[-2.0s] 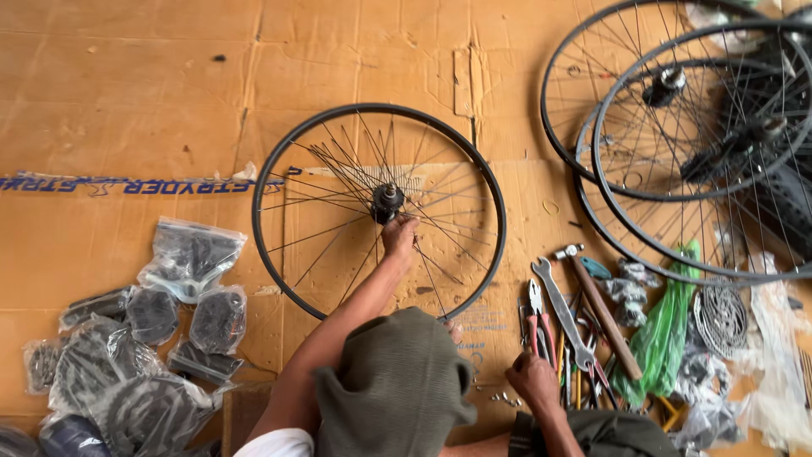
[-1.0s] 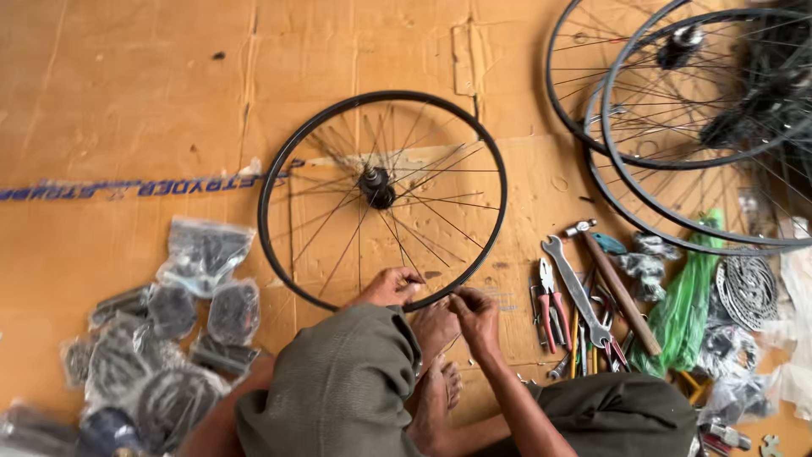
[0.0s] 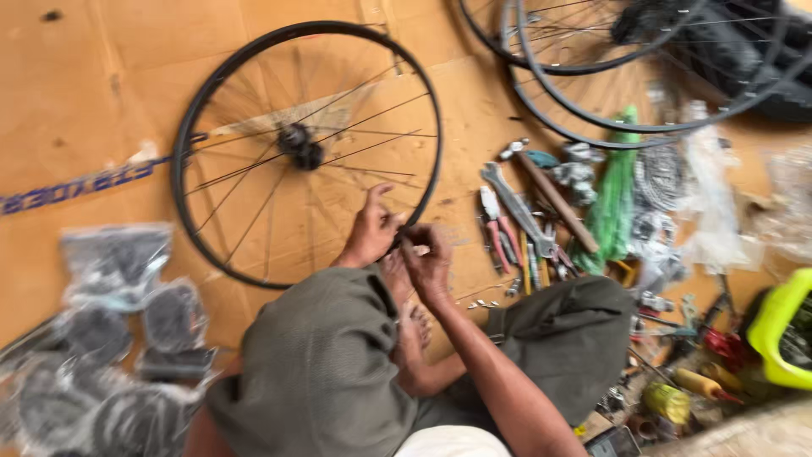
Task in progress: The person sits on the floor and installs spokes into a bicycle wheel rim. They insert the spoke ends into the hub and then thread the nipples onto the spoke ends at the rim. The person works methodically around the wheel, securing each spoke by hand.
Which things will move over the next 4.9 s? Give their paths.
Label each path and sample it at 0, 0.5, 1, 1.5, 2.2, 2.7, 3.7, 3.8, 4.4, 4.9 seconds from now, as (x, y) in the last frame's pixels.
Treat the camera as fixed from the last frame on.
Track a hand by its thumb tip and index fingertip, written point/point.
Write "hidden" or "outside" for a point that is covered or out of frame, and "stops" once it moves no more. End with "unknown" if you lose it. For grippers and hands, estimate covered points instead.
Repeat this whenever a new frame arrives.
left hand: (399, 214)/(387, 185) (399, 221)/(386, 192) (391, 222)/(379, 191) (390, 219)/(380, 189) (394, 222)/(383, 194) (380, 235)/(374, 218) (391, 226)/(376, 197) (392, 226)/(376, 197) (393, 228)/(379, 199) (385, 222)/(377, 198)
right hand: (402, 239)/(408, 234) (406, 240)/(412, 234) (407, 240)/(415, 230) (409, 241)/(413, 227) (408, 236)/(415, 227) (427, 275)/(433, 276) (396, 250)/(400, 238) (398, 246)/(405, 233) (399, 240)/(407, 226) (402, 243)/(409, 233)

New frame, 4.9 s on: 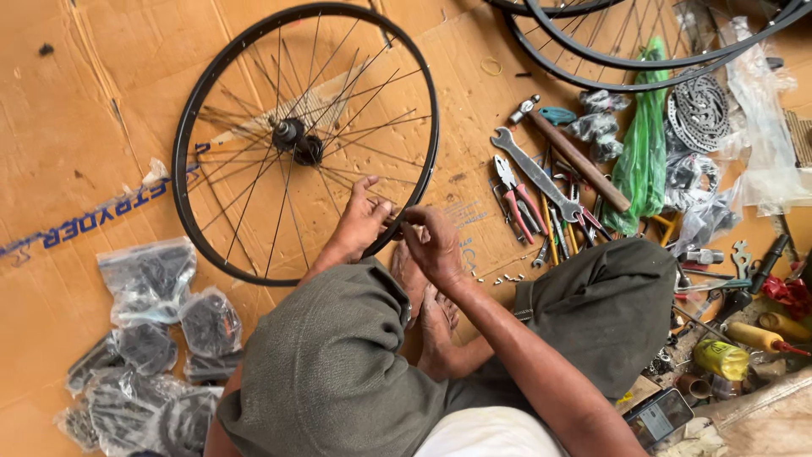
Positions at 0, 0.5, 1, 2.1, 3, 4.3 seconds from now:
black bicycle wheel with hub and partly laced spokes: (304, 143) (307, 144) (309, 143) (279, 160) (284, 139) (235, 152)
left hand: (388, 205)/(377, 180) (395, 207)/(384, 184) (397, 211)/(382, 186) (351, 247)/(342, 245) (317, 190)/(312, 178) (353, 143)/(344, 149)
right hand: (405, 226)/(410, 214) (405, 227)/(408, 214) (407, 228)/(413, 213) (390, 244)/(386, 234) (337, 239)/(333, 233) (332, 255)/(321, 257)

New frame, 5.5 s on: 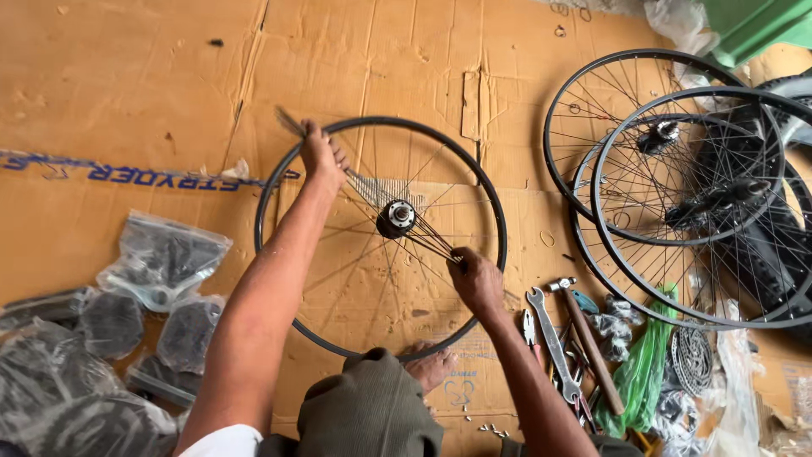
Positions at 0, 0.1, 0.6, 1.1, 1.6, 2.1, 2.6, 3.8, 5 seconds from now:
black bicycle wheel with hub and partly laced spokes: (384, 236) (387, 231) (380, 231) (380, 230) (378, 233) (379, 234) (382, 227) (389, 218) (394, 217)
left hand: (304, 117)/(322, 142) (297, 132)/(320, 148) (366, 211)/(375, 212) (409, 232)/(412, 227) (410, 240)/(419, 249) (428, 244)/(440, 255) (395, 276)/(400, 276) (400, 246)/(412, 269) (461, 315)/(454, 313)
right hand: (451, 260)/(454, 252) (451, 251)/(456, 243) (412, 242)/(410, 209) (436, 222)/(426, 215) (427, 231)/(431, 237) (428, 234)/(430, 235) (433, 248)/(431, 253) (446, 311)/(453, 302) (494, 423)/(498, 427)

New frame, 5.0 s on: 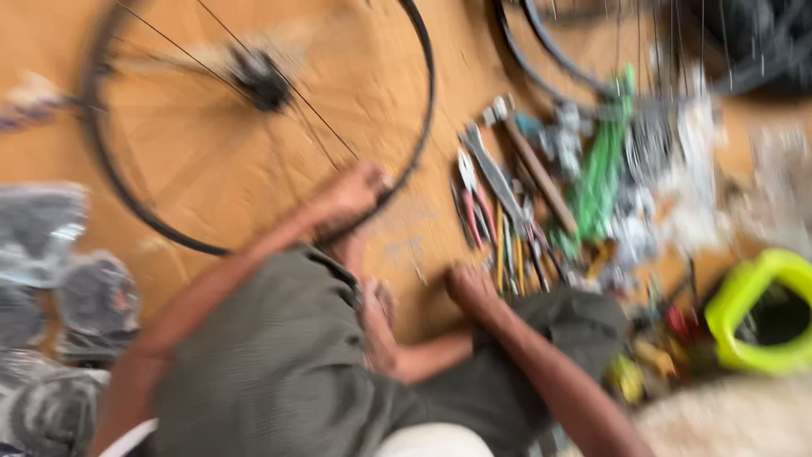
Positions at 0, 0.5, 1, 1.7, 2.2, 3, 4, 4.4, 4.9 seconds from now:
black bicycle wheel with hub and partly laced spokes: (260, 86) (245, 107) (247, 109) (266, 118) (259, 111) (238, 115) (245, 117) stops
single thin black spoke: hidden (375, 255) hidden hidden hidden hidden (364, 261) stops
left hand: (383, 187)/(377, 187) (389, 193)/(376, 197) (386, 206)/(380, 203) (395, 198)/(382, 201) (393, 206)/(391, 198) (389, 200)/(381, 205) (389, 209)/(380, 211) stops
right hand: (448, 276)/(453, 279) (398, 214)/(402, 211) (397, 221)/(405, 215) (403, 219)/(411, 210) (405, 216)/(413, 209) (396, 222)/(404, 212) (388, 226)/(390, 225) (390, 227)/(394, 228) (393, 226)/(398, 223)

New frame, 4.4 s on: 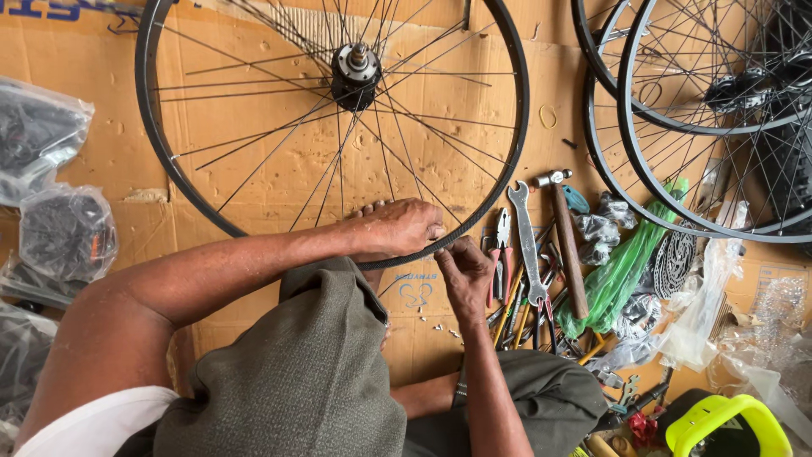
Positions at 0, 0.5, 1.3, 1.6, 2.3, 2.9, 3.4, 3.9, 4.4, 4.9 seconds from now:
black bicycle wheel with hub and partly laced spokes: (335, 94) (339, 97) (338, 100) (337, 101) (334, 101) (344, 99) (355, 104) (354, 104) (352, 103) (338, 99)
left hand: (442, 233)/(427, 231) (444, 237)/(428, 233) (444, 238)/(426, 233) (443, 238)/(431, 233) (419, 240)/(405, 235) (411, 233)/(411, 209) (427, 237)/(429, 221) (424, 237)/(429, 220) (421, 242)/(427, 221) (418, 232)/(419, 218)
right hand: (439, 250)/(441, 252) (442, 250)/(448, 248) (439, 253)/(446, 248) (438, 251)/(444, 247) (438, 286)/(439, 286) (429, 281)/(430, 277) (421, 254)/(431, 252) (420, 260)/(428, 259) (425, 255)/(431, 260) (419, 254)/(428, 252)

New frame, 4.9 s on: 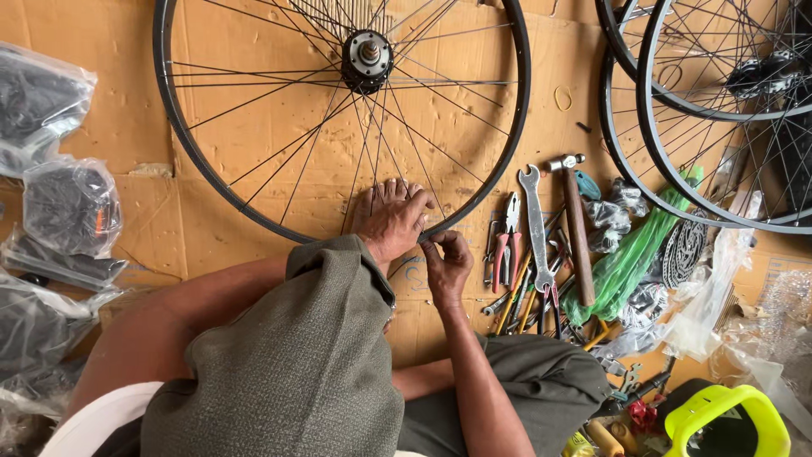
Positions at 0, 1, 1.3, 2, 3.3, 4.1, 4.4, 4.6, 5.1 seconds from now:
black bicycle wheel with hub and partly laced spokes: (345, 80) (344, 82) (344, 75) (343, 73) (332, 78) (343, 88) (342, 56) (353, 41) (352, 63)
single thin black spoke: (402, 265) (403, 267) (407, 266) (409, 265) (401, 270) (408, 265) (411, 262) (415, 256) (410, 265)
left hand: (424, 219)/(425, 204) (415, 224)/(411, 211) (432, 223)/(428, 218) (433, 217)/(427, 211) (426, 218)/(419, 216) (443, 190)/(433, 185) (443, 195)/(426, 195) (444, 202)/(435, 195) (435, 214)/(426, 207)
right hand: (424, 241)/(433, 239) (426, 241)/(438, 239) (445, 244)/(447, 239) (440, 240)/(446, 237) (432, 247)/(432, 245) (517, 187)/(508, 193) (481, 199)/(468, 209) (458, 222)/(444, 234) (449, 232)/(433, 244)

